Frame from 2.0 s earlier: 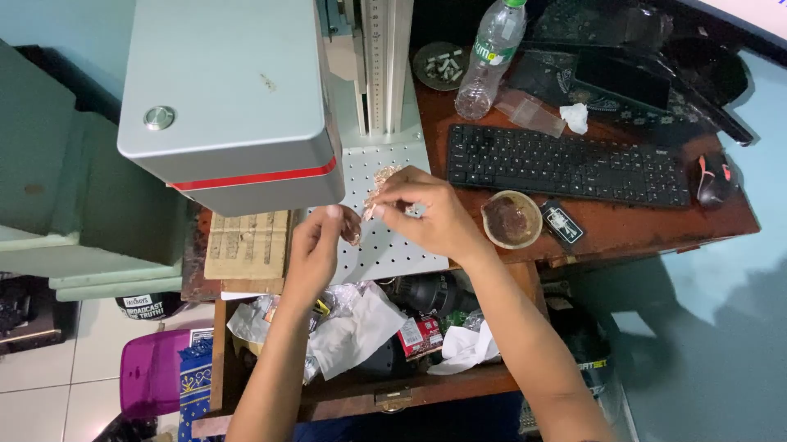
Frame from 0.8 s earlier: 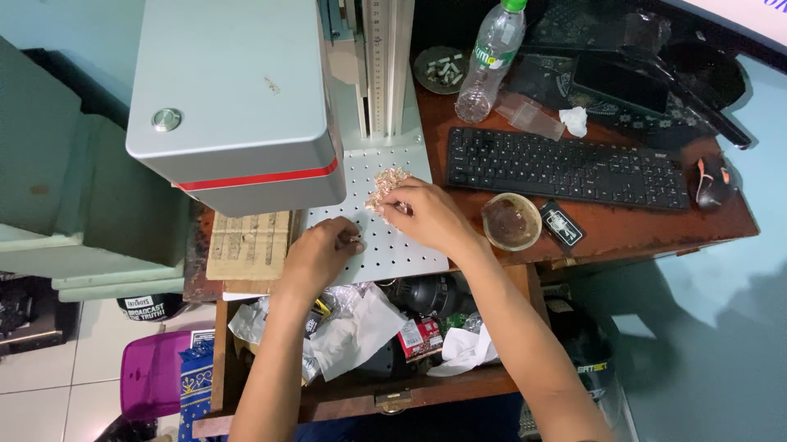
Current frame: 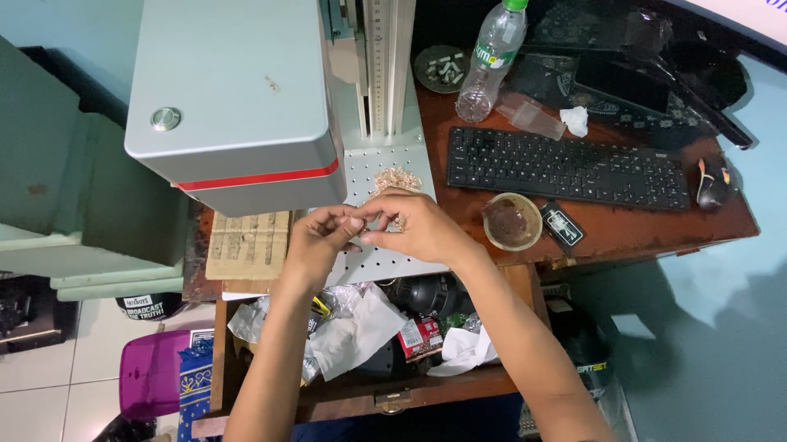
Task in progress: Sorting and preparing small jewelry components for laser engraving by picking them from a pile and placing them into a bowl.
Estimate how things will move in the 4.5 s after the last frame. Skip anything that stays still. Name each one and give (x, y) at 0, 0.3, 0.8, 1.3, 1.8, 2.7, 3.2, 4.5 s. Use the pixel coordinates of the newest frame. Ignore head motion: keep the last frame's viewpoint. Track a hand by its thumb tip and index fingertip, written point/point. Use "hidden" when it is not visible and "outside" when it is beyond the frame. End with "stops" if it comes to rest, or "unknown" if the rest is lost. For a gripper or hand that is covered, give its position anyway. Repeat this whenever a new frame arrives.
small rose-gold jewelry piece: hidden (362, 217) (368, 228) (370, 231) (376, 265) (419, 309) (435, 331) (421, 274)
left hand: (362, 219)/(360, 213) (357, 217)/(356, 209) (353, 233)/(358, 237) (363, 231)/(369, 238) (369, 261)/(372, 274) (405, 301)/(398, 302) (434, 336)/(415, 328) (378, 271)/(370, 298)
right hand: (363, 242)/(356, 216) (368, 224)/(364, 210) (371, 225)/(367, 215) (374, 225)/(366, 221) (374, 254)/(372, 259) (422, 292)/(411, 300) (438, 316)/(426, 322) (420, 252)/(404, 260)

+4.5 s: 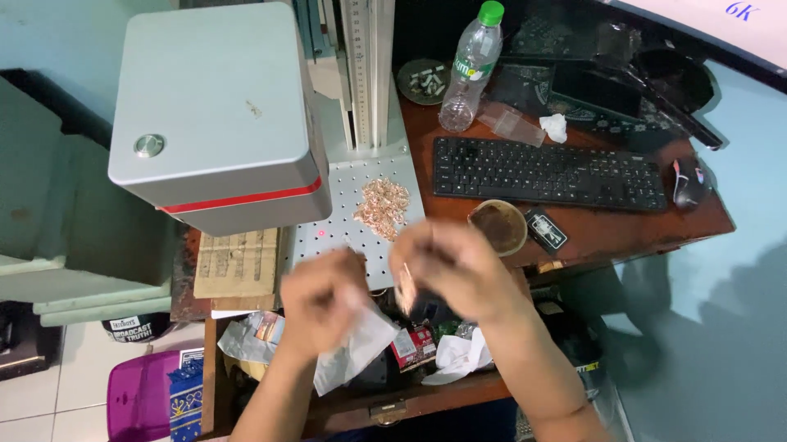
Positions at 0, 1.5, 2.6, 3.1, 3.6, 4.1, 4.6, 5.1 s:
small rose-gold jewelry piece: (406, 287) (362, 245) (411, 339) (410, 341) (410, 345) (407, 322) hidden hidden
left hand: (364, 286)/(358, 313) (363, 253)/(347, 227) (333, 245)/(346, 234) (335, 247)/(346, 235) (337, 252)/(346, 236) (336, 250)/(345, 234) (357, 235)/(356, 226) (371, 250)/(373, 244)
right hand: (403, 265)/(389, 274) (363, 248)/(358, 240) (400, 340)/(400, 334) (403, 339)/(403, 336) (401, 343)/(403, 343) (397, 314)/(392, 314) (379, 214)/(375, 209) (378, 226)/(369, 216)

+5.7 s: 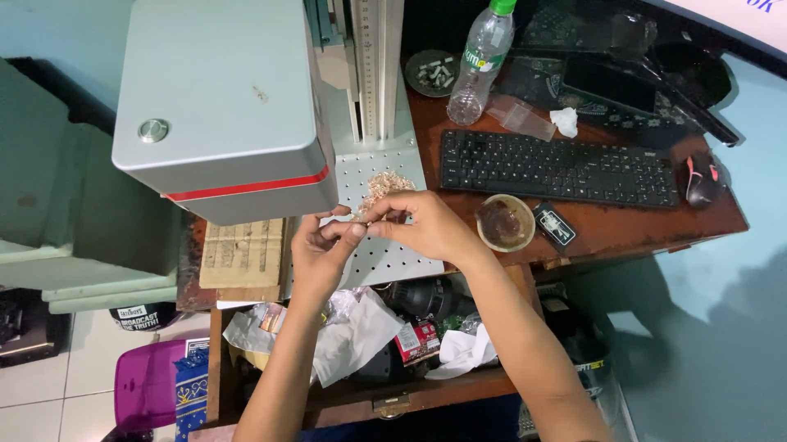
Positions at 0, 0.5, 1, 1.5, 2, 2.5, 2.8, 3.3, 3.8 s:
small rose-gold jewelry piece: (362, 222) (363, 240) (372, 287) (379, 317) (385, 332) (401, 348) (370, 288) (362, 260) (373, 246)
left hand: (364, 230)/(343, 213) (358, 240)/(346, 219) (340, 240)/(355, 232) (342, 242)/(356, 234) (342, 242)/(356, 234) (345, 244)/(357, 235) (351, 246)/(361, 239) (358, 251)/(362, 244) (327, 212)/(342, 217)
right hand: (367, 231)/(364, 219) (363, 237)/(359, 232) (374, 287)/(370, 281) (378, 319)/(375, 310) (384, 330)/(377, 323) (389, 341)/(385, 337) (372, 280)/(367, 276) (368, 256)/(366, 260) (381, 243)/(379, 236)

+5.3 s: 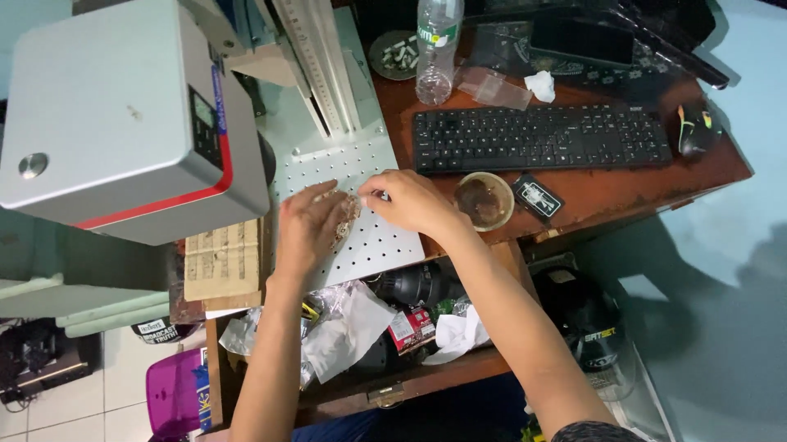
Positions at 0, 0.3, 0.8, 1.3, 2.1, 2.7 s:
small rose-gold jewelry piece: hidden hidden (351, 213) (373, 289) (369, 328) (373, 328)
left hand: (343, 203)/(345, 197) (336, 178)/(331, 172) (364, 202)/(348, 220) (359, 318)/(351, 271) (367, 329)/(362, 333) (369, 334)/(358, 340)
right hand: (368, 197)/(362, 197) (343, 212)/(347, 188) (355, 215)/(353, 224) (388, 284)/(377, 270) (375, 326)/(360, 314) (374, 326)/(363, 315)

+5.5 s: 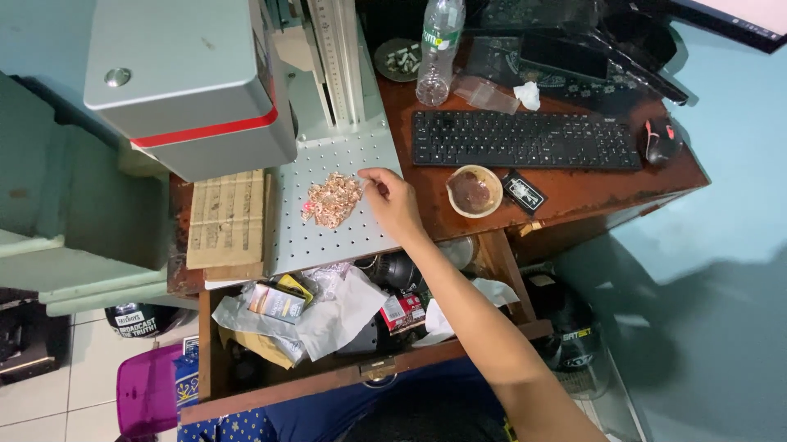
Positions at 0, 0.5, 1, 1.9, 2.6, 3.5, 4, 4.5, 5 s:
small round brown-stained bowl: (473, 192) (473, 192) (467, 190) (346, 224) (312, 270) (339, 229) stops
pile of rose-gold jewelry components: (333, 199) (333, 199) (336, 193) (325, 167) (323, 191) (340, 156) (354, 156) stops
left hand: (297, 354)/(293, 349) (294, 274)/(313, 275) (373, 215)/(351, 172) (303, 185)/(308, 181) (319, 299)/(312, 286) (343, 257)/(341, 244) (327, 209)/(332, 198) (343, 176)/(339, 168) (345, 185)/(342, 175)
right hand: (365, 185)/(357, 175) (345, 203)/(340, 195) (432, 206)/(440, 182) (364, 241)/(353, 241) (305, 220)/(294, 175) (335, 157)/(330, 152) (365, 195)/(355, 170) (361, 176)/(360, 159) (342, 177)/(342, 168)

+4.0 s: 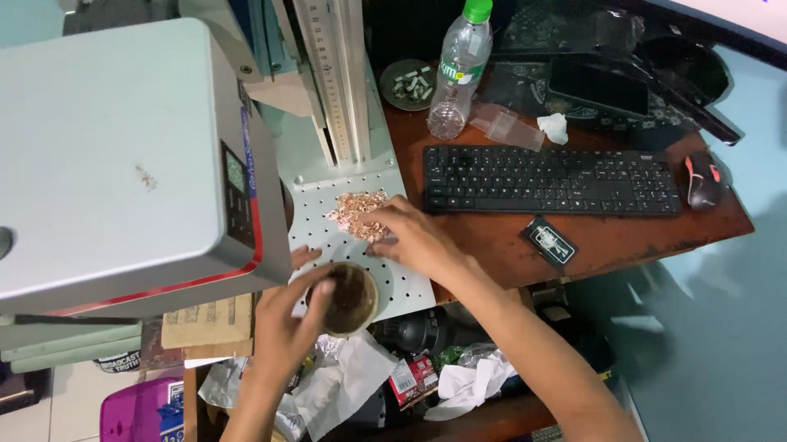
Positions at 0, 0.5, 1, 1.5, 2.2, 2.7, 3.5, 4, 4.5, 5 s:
small rose-gold openwork pendant: hidden hidden (345, 246) (333, 254) (327, 264) (343, 295) (339, 306) stops
small rose-gold openwork pendant: hidden hidden hidden hidden hidden hidden (351, 247) (315, 242) (318, 246) (336, 263)
left hand: (329, 288)/(335, 269) (348, 241)/(343, 228) (351, 252)/(347, 239) (332, 269)/(332, 256) (327, 273)/(330, 265) (330, 307)/(339, 292) (341, 266)/(340, 246) (325, 259)/(307, 237) (324, 255)/(316, 245) (336, 276)/(331, 256)
right hand: (373, 253)/(360, 223) (368, 232)/(367, 211) (347, 244)/(347, 231) (362, 248)/(360, 234) (344, 275)/(340, 261) (363, 271)/(355, 263) (363, 251)/(362, 240) (361, 244)/(357, 233) (359, 237)/(352, 229) (357, 269)/(347, 250)

